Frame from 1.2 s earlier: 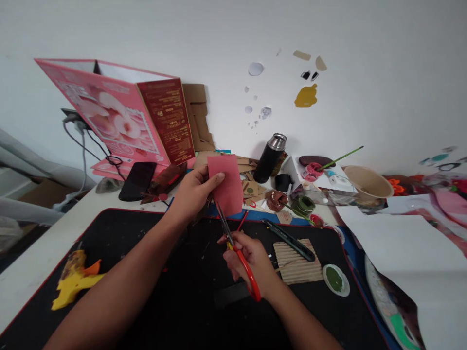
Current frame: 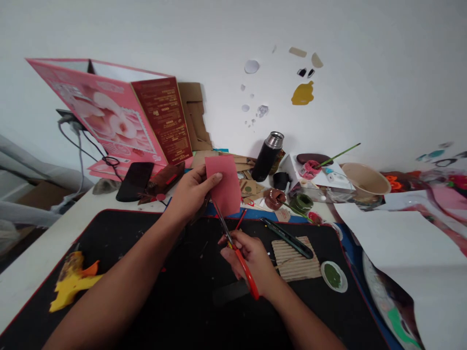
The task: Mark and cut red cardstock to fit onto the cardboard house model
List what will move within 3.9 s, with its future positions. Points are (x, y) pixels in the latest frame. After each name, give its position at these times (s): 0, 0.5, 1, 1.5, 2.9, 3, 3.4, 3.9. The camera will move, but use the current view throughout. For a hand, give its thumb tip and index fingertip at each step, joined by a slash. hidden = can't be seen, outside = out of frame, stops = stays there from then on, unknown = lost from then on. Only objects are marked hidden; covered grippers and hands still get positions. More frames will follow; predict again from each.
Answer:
red cardstock piece: (224, 185) (224, 185) (224, 186) (224, 184) (207, 172) (205, 170) (208, 173) (222, 184)
left hand: (227, 175)/(224, 172) (226, 175)/(225, 170) (226, 176)/(225, 172) (227, 175)/(225, 171) (207, 163)/(206, 161) (204, 162)/(204, 160) (206, 163)/(207, 161) (227, 176)/(225, 173)
right hand: (215, 251)/(218, 247) (216, 249)/(220, 249) (221, 246)/(223, 249) (219, 253)/(218, 244) (221, 266)/(217, 256) (224, 273)/(215, 254) (218, 260)/(214, 257) (220, 253)/(217, 251)

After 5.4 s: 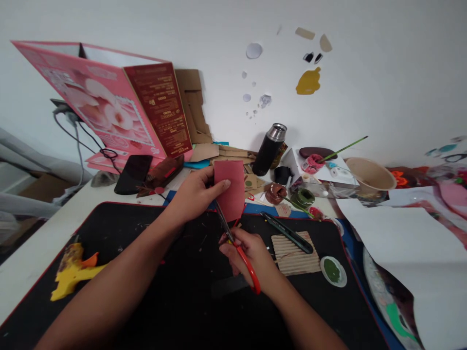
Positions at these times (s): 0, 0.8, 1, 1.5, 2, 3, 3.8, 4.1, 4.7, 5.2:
red cardstock piece: (230, 190) (226, 191) (226, 192) (224, 191) (222, 192) (193, 221) (199, 187) stops
scissors with red and yellow handles: (235, 245) (234, 245) (234, 246) (232, 244) (224, 248) (199, 271) stops
left hand: (234, 182)/(234, 177) (230, 179)/(227, 179) (229, 180)/(227, 180) (225, 181)/(224, 184) (222, 182)/(219, 187) (199, 209)/(198, 212) (188, 198)/(186, 200) (190, 205)/(187, 205) (194, 206)/(191, 209) (193, 206)/(190, 211)
right hand: (215, 248)/(218, 246) (219, 245)/(226, 251) (220, 245)/(226, 252) (220, 243)/(227, 250) (218, 246)/(223, 256) (212, 226)/(214, 220) (205, 187)/(216, 199) (203, 185)/(212, 196) (206, 186)/(215, 197) (205, 189)/(211, 196)

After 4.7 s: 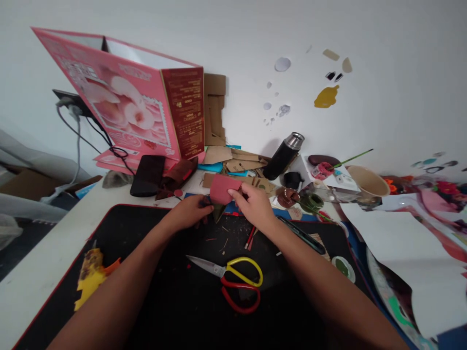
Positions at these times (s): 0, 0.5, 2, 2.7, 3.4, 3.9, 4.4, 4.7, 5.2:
red cardstock piece: (224, 190) (221, 191) (215, 188) (235, 181) (234, 184) (238, 182) (238, 186) stops
left hand: (216, 209)/(210, 211) (214, 209)/(210, 214) (213, 207)/(212, 208) (228, 200)/(217, 197) (222, 199)/(216, 196) (228, 201)/(218, 197) (228, 203)/(218, 196) stops
right hand: (230, 190)/(240, 201) (228, 193)/(234, 200) (220, 195)/(228, 203) (237, 185)/(239, 191) (238, 189)/(241, 197) (240, 188)/(242, 195) stops

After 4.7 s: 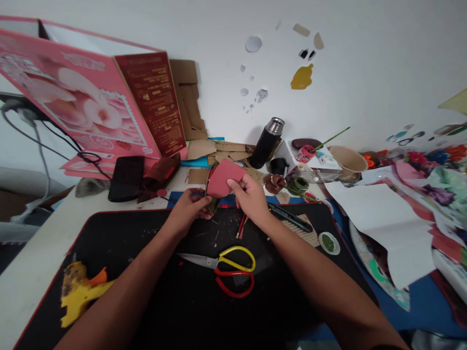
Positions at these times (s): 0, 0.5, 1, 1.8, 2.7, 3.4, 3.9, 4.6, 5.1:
red cardstock piece: (224, 179) (221, 179) (241, 175) (226, 193) (201, 185) (198, 183) (210, 188) (240, 176) (239, 150)
scissors with red and yellow handles: (218, 264) (218, 264) (218, 264) (218, 264) (218, 265) (218, 261) (246, 220) (256, 203) (259, 216)
small cardboard house model: (212, 200) (210, 202) (208, 184) (203, 181) hidden hidden hidden (215, 173) (215, 173)
left hand: (215, 196)/(204, 191) (213, 198)/(205, 192) (209, 194)/(200, 189) (202, 190)/(193, 189) (204, 184)/(200, 187) (201, 182)/(197, 184) (211, 184)/(209, 184) (243, 173)/(236, 171) (245, 147)/(236, 153)
right hand: (228, 180)/(231, 185) (226, 180)/(227, 184) (247, 171)/(248, 181) (231, 190)/(235, 199) (226, 270)/(225, 245) (236, 279)/(228, 268) (256, 234)/(255, 231) (265, 208)/(255, 209) (272, 219)/(244, 216)

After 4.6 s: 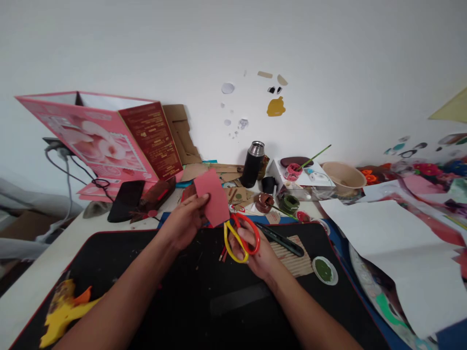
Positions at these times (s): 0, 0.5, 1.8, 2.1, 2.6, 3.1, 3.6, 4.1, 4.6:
red cardstock piece: (212, 197) (213, 173) (224, 185) (230, 190) (231, 191) (231, 191) (227, 187) (230, 191) (230, 191)
scissors with red and yellow handles: (233, 223) (238, 236) (232, 249) (234, 249) stops
left hand: (212, 194)/(211, 192) (216, 171)/(213, 175) (226, 182)/(224, 182) (233, 187)/(231, 186) (235, 189)/(233, 188) (234, 189)/(234, 186) (230, 185)/(230, 182) (232, 187)/(232, 186) (234, 188)/(234, 186)
right hand: (236, 228)/(232, 229) (242, 240)/(222, 237) (219, 255)/(215, 251) (221, 251)/(218, 249) (222, 250)/(220, 250) stops

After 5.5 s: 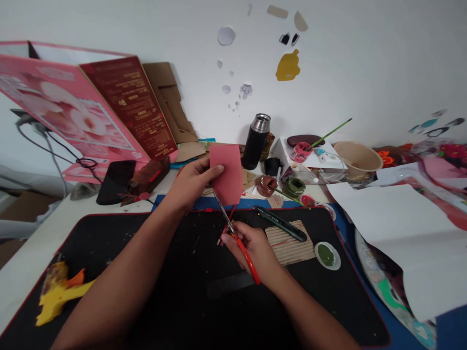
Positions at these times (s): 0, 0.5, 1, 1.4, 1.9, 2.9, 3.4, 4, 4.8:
red cardstock piece: (226, 174) (226, 176) (220, 171) (212, 162) (211, 159) (228, 174) (220, 166) (220, 166) (230, 178)
scissors with red and yellow handles: (235, 235) (234, 236) (229, 242) (233, 236) (242, 228) (248, 224) (252, 221) (234, 237) (237, 235)
left hand: (229, 167)/(229, 165) (229, 168)/(229, 164) (223, 163)/(223, 161) (210, 154)/(210, 153) (209, 152)/(209, 148) (229, 165)/(228, 158) (219, 159)/(217, 152) (220, 158)/(218, 153) (233, 169)/(231, 166)
right hand: (218, 237)/(223, 242) (218, 237)/(222, 244) (213, 245)/(220, 249) (227, 245)/(218, 240) (240, 226)/(226, 227) (239, 219)/(235, 229) (245, 217)/(236, 226) (219, 242)/(220, 243) (222, 239)/(222, 241)

